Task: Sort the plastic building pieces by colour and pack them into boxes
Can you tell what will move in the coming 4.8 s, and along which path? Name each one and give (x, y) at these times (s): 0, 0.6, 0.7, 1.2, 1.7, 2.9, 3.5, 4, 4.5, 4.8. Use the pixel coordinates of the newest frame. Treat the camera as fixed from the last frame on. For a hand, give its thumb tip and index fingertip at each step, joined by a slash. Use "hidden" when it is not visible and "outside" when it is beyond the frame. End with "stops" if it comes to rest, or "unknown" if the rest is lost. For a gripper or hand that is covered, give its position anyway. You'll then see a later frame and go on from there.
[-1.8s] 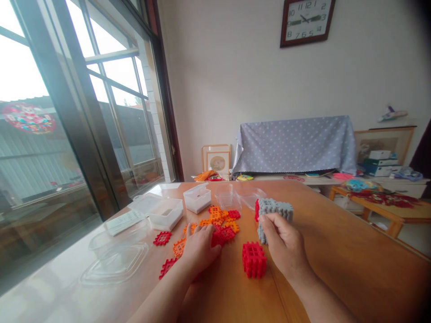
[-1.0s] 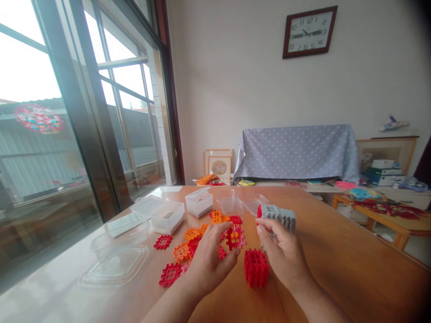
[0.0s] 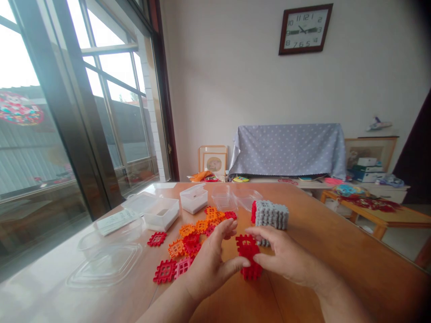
red plastic lattice piece: hidden hidden hidden (214, 247) (240, 244) (241, 251) (250, 249) stops
left hand: (246, 264)/(233, 223) (229, 264)/(232, 236) (219, 253)/(224, 234) (212, 255)/(216, 238) (238, 260)/(233, 223) (233, 240)/(227, 233) (214, 225)/(212, 224) (200, 231)/(199, 227) (196, 244)/(192, 239) (192, 240)/(192, 242)
right hand: (257, 256)/(245, 234) (263, 259)/(253, 236) (262, 254)/(254, 234) (255, 239)/(250, 229) (246, 240)/(240, 223) (248, 263)/(235, 235) (258, 260)/(249, 232) (253, 238)/(249, 225) (251, 233)/(247, 227) (250, 233)/(247, 227)

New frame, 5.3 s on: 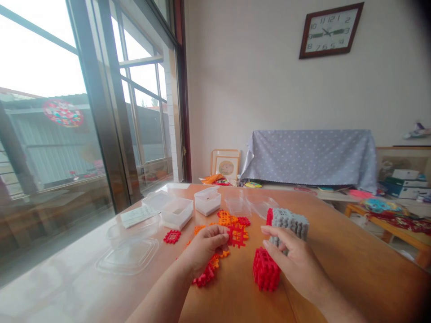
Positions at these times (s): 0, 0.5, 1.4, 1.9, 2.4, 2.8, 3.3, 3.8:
red plastic lattice piece: (236, 235) (251, 249) (265, 250) (267, 256) (267, 256) (267, 256) hidden hidden
red plastic lattice piece: hidden hidden hidden (210, 255) (212, 251) (223, 236) (254, 248) (252, 248)
left hand: (231, 236)/(227, 239) (243, 248)/(241, 249) (237, 237)/(237, 235) (224, 230)/(221, 229) (209, 259)/(212, 246) (225, 237)/(229, 239) (246, 246)/(246, 237) (246, 248)/(241, 237)
right hand: (267, 242)/(262, 230) (262, 258)/(253, 228) (268, 263)/(261, 237) (273, 263)/(267, 236) (270, 244)/(267, 232) (267, 243)/(264, 229) (255, 261)/(251, 239) (258, 261)/(251, 235)

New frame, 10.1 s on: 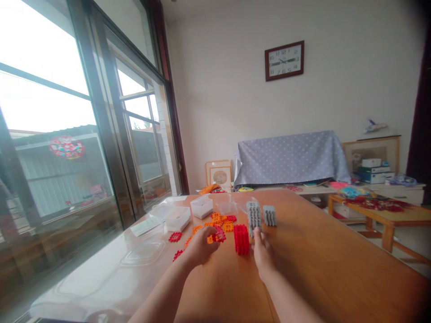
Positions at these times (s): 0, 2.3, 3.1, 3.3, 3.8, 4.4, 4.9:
red plastic lattice piece: (218, 235) (212, 244) (222, 264) (222, 265) (222, 239) (238, 226) (240, 226)
left hand: (217, 246)/(219, 238) (214, 246)/(211, 239) (215, 261)/(217, 260) (216, 274)/(219, 255) (217, 249)/(218, 236) (235, 231)/(236, 219) (226, 223)/(237, 222)

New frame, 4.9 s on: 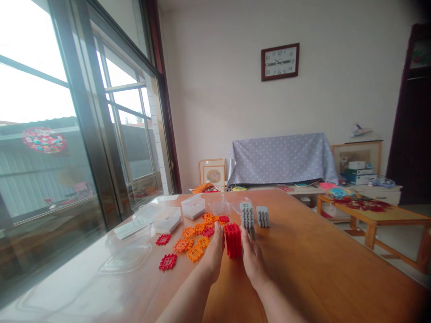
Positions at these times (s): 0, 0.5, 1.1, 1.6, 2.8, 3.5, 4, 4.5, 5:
red plastic lattice piece: (168, 262) (168, 262) (170, 261) (190, 270) (218, 231) (231, 227) stops
red plastic lattice piece: (163, 240) (163, 240) (163, 240) (163, 240) (163, 240) (163, 240) (166, 242) (170, 245) (174, 248)
left hand: (218, 226)/(229, 225) (220, 228)/(225, 224) (172, 265)/(169, 258) (182, 261)/(183, 269) (218, 238)/(216, 229) (228, 232)/(229, 222) (164, 246)/(171, 240) (165, 252)/(168, 247) (168, 252)/(168, 257)
right hand: (244, 232)/(239, 225) (244, 233)/(240, 226) (250, 235)/(245, 235) (250, 234)/(246, 237) (251, 232)/(245, 235) (251, 230)/(245, 234) (250, 234)/(245, 237) stops

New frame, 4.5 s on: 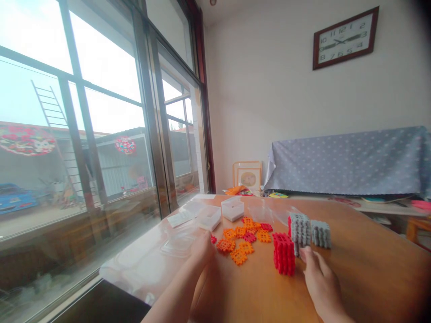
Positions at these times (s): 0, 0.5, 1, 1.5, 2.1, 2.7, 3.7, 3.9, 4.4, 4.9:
red plastic lattice piece: (213, 240) (217, 243) (216, 245) (251, 248) (272, 263) (274, 260) (289, 243) (288, 236) (282, 235) (282, 235)
left hand: (210, 245)/(212, 241) (213, 246)/(213, 250) (210, 241)/(212, 250) (245, 248)/(245, 253) (263, 249)/(265, 255) (264, 259)/(263, 256) (262, 254)/(263, 253) (263, 254)/(263, 253) (260, 246)/(263, 250) (247, 228)/(248, 227)
right hand: (307, 249)/(300, 252) (308, 249)/(300, 251) (308, 249)/(300, 252) (298, 258)/(295, 252) (276, 273)/(276, 249) (274, 273)/(277, 252) (294, 252)/(293, 232) (291, 242)/(291, 223) (303, 238)/(299, 235) (307, 241)/(300, 254)

